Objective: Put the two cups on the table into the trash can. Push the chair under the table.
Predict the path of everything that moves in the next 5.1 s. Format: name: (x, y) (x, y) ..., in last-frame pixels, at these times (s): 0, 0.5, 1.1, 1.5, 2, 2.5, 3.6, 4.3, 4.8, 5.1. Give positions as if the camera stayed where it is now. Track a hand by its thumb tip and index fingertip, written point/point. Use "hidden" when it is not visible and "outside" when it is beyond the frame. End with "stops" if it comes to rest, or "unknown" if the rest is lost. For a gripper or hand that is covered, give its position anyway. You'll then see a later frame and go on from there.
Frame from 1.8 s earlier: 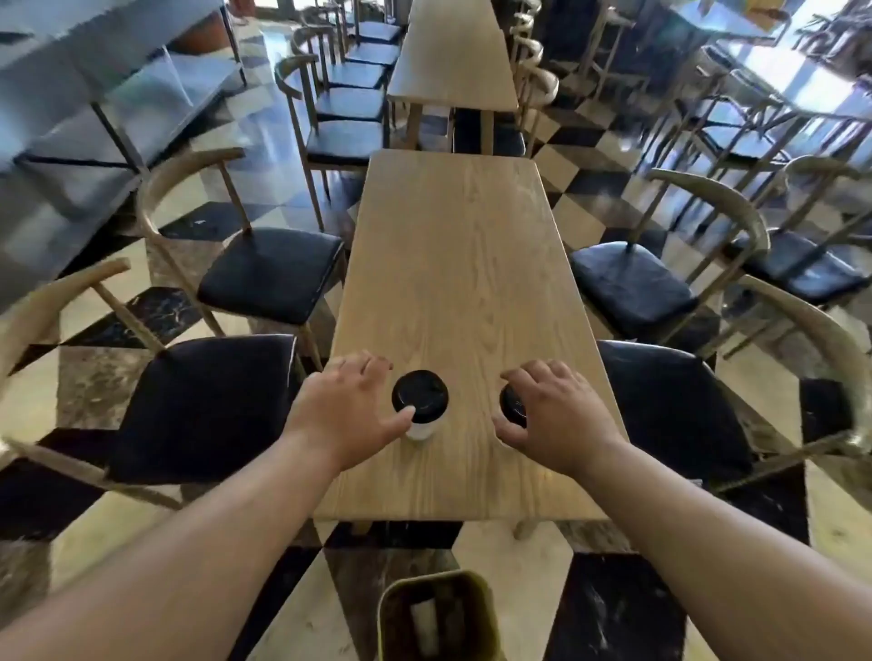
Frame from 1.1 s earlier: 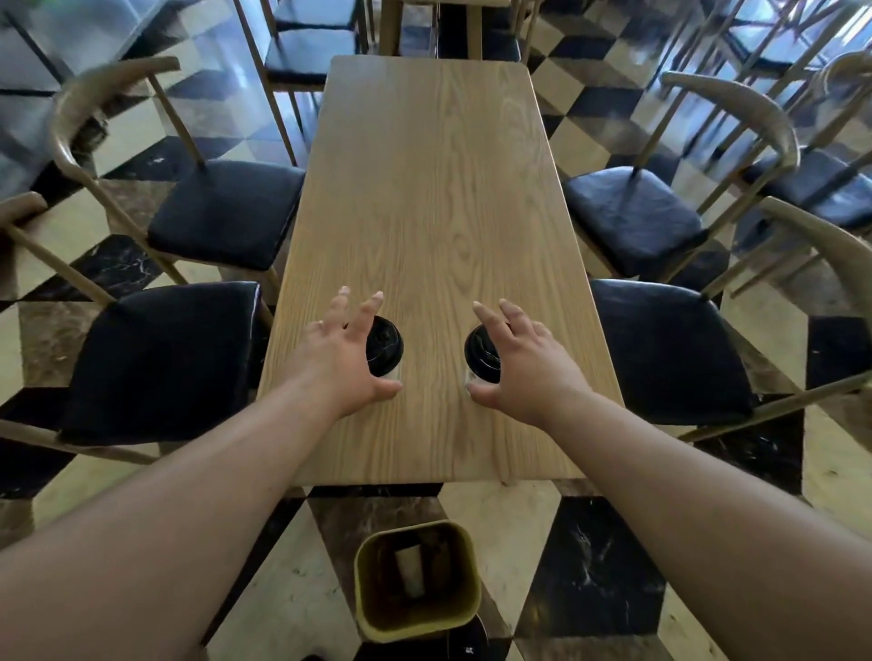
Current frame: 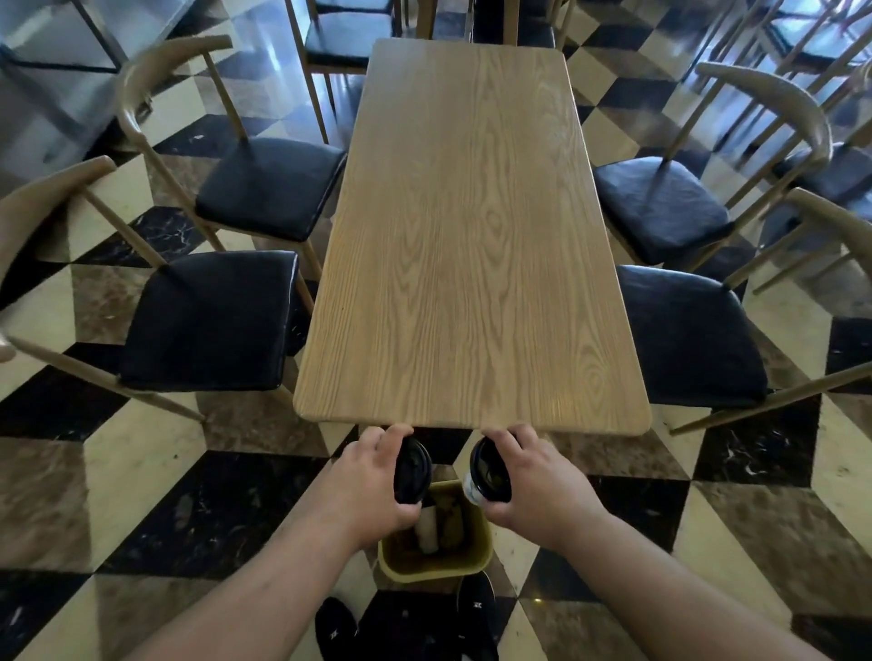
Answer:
white paper cup with black lid: (411, 470) (415, 525) hidden hidden hidden hidden hidden hidden hidden hidden
white paper cup with black lid: (486, 473) (473, 518) hidden hidden hidden hidden hidden hidden hidden hidden
left hand: (427, 498)/(407, 419) (426, 552)/(410, 471) (194, 459)/(155, 406) outside outside outside outside outside outside outside
right hand: (477, 495)/(485, 419) (463, 544)/(470, 465) (283, 434)/(302, 363) outside outside outside outside outside outside outside

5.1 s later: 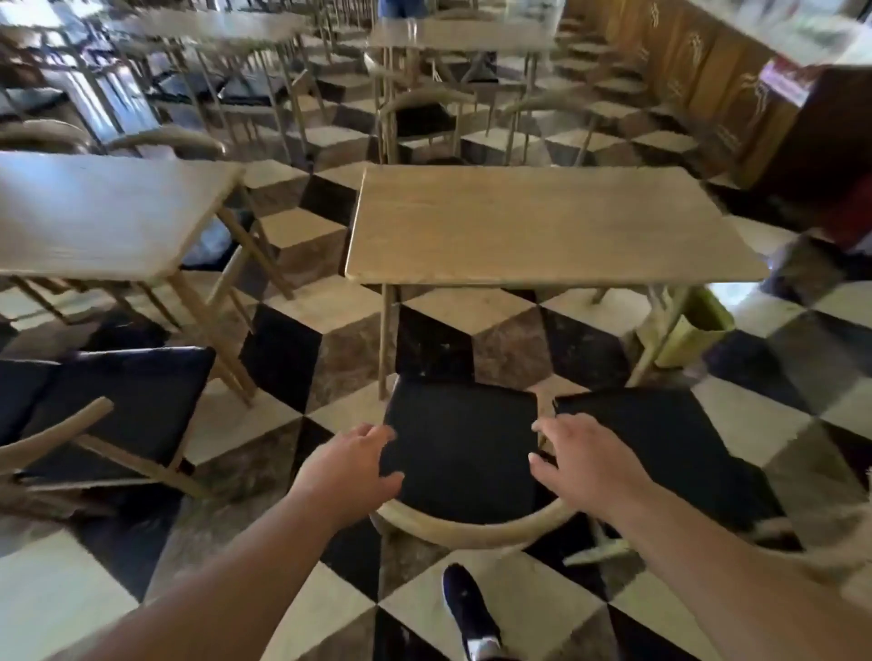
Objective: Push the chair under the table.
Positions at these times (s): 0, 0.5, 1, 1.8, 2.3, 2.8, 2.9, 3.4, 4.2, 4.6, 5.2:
wooden chair with black seat: (461, 450) (457, 455) (460, 410) (462, 360) (461, 347) (462, 334) stops
wooden chair with black seat: (668, 450) (668, 450) (668, 450) (668, 450) (668, 450) (668, 450) (668, 450) (668, 450) (681, 457) (665, 461) (639, 439)
left hand: (408, 465)/(399, 422) (394, 524)/(399, 506) (409, 450)/(412, 442) (430, 367)/(429, 362) (430, 330)/(431, 331) (459, 335)/(453, 310) (470, 337)/(462, 313) (594, 435)/(583, 404) (823, 571)/(778, 532) (748, 567)/(729, 546) (683, 504)/(675, 497)
right hand: (527, 452)/(531, 422) (500, 545)/(511, 525) (507, 463)/(515, 453) (510, 366)/(516, 359) (506, 333)/(514, 328) (519, 345)/(517, 313) (533, 350)/(534, 329) (705, 455)/(702, 441) outside/(867, 501) (864, 560)/(840, 538) (802, 522)/(798, 510)

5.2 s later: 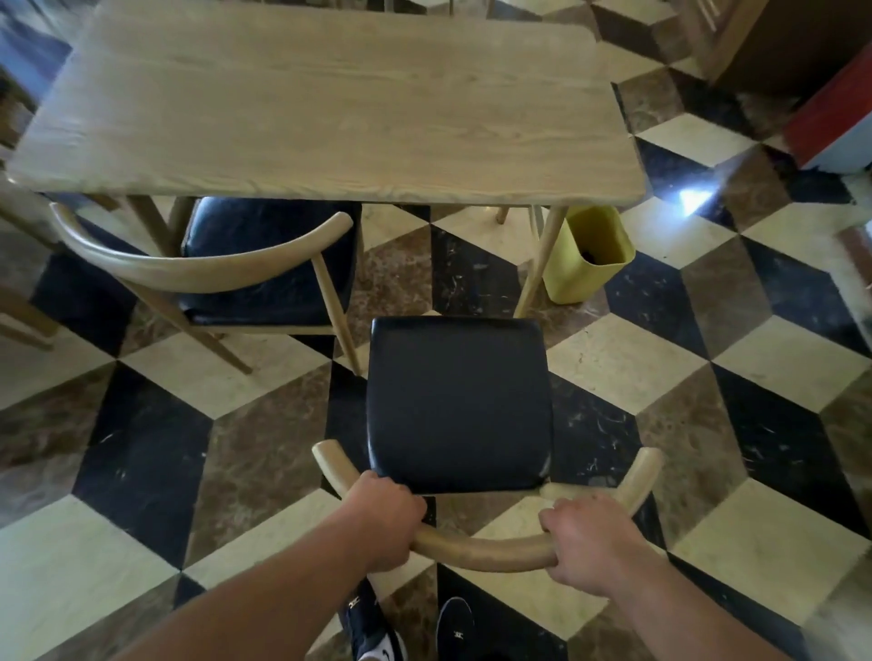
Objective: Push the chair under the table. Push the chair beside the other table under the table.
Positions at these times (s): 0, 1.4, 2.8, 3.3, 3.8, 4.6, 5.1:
wooden chair with black seat: (266, 266) (266, 266) (261, 239) (233, 213) stops
wooden chair with black seat: (459, 406) (461, 306) (470, 311) (459, 285) stops
left hand: (404, 531)/(406, 517) (431, 293)/(429, 286) (315, 266)/(309, 255) (434, 220)/(431, 202) outside outside outside
right hand: (547, 557)/(553, 537) (535, 296)/(541, 283) (399, 276)/(413, 271) (474, 207)/(491, 198) outside outside outside

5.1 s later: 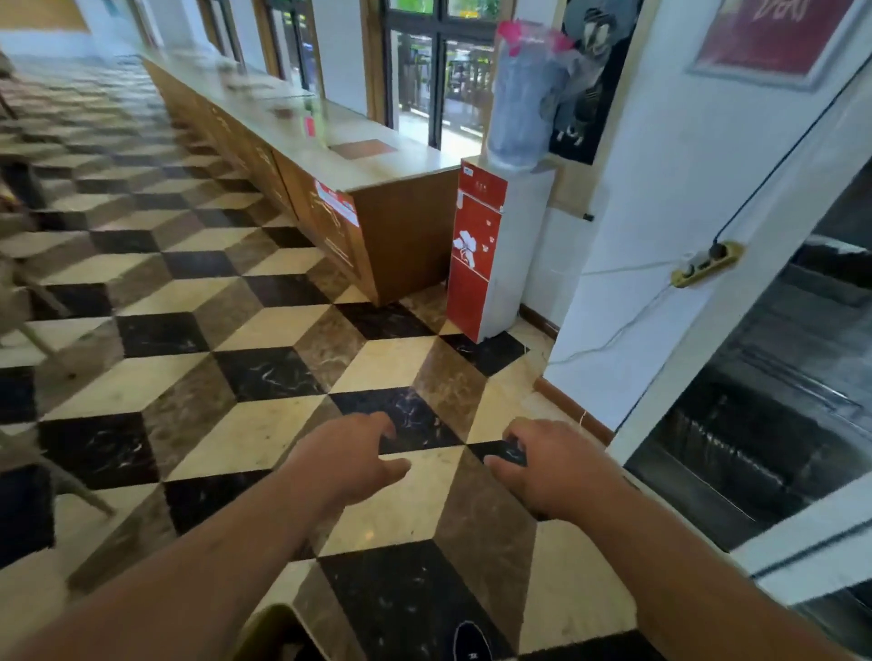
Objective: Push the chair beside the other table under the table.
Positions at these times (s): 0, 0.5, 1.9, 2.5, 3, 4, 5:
left hand: (413, 462)/(395, 440) (315, 375)/(292, 369) outside outside outside outside outside
right hand: (482, 458)/(500, 439) (351, 350)/(354, 336) outside outside outside outside outside

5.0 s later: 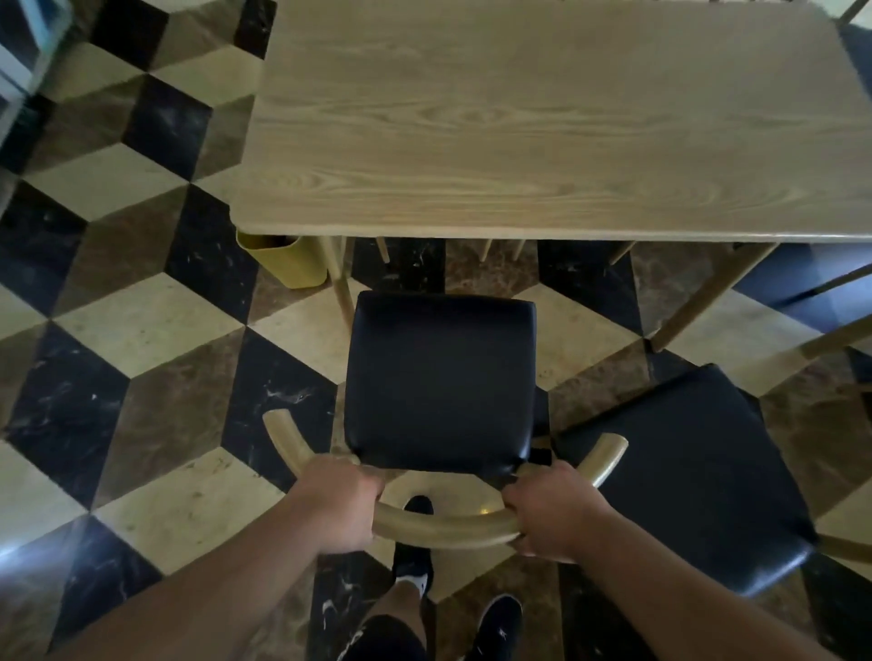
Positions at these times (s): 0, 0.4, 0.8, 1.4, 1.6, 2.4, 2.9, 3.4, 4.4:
wooden chair with black seat: (441, 384) (439, 326) (439, 306) (439, 310) (439, 312) (446, 292) (471, 298) stops
wooden chair with black seat: (702, 477) (702, 477) (702, 477) (702, 477) (702, 477) (702, 477) (702, 477) (655, 468) (612, 382)
left hand: (363, 526)/(364, 510) (383, 412)/(378, 397) (394, 340)/(388, 327) (389, 341)/(373, 333) (388, 339)/(376, 336) (422, 361)/(410, 319) (866, 590)/(849, 551) outside (730, 545)/(703, 500)
right hand: (513, 536)/(517, 511) (508, 414)/(511, 396) (508, 339)/(506, 325) (499, 333)/(511, 326) (497, 333)/(511, 326) (512, 360)/(497, 323) outside outside (794, 551)/(795, 531)

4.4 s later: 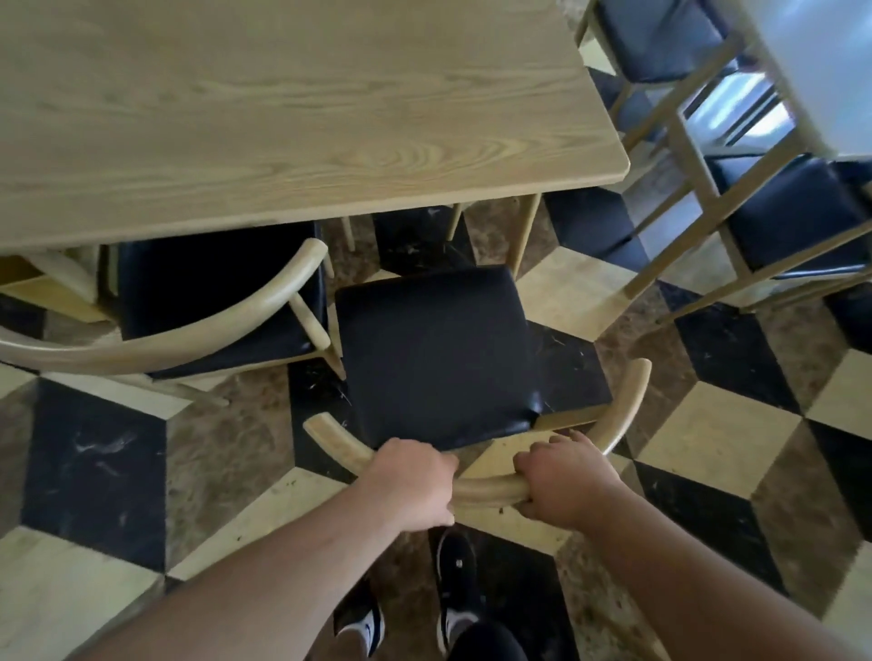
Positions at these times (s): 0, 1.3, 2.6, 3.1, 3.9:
wooden chair with black seat: (436, 357) (443, 301) (450, 288) (449, 290) (452, 303)
left hand: (455, 508)/(440, 467) (457, 307)/(434, 306) (292, 301)/(283, 284) stops
right hand: (515, 497)/(525, 476) (504, 302)/(512, 293) (363, 282)/(374, 272) (361, 280)/(373, 270) (356, 284)/(368, 276)

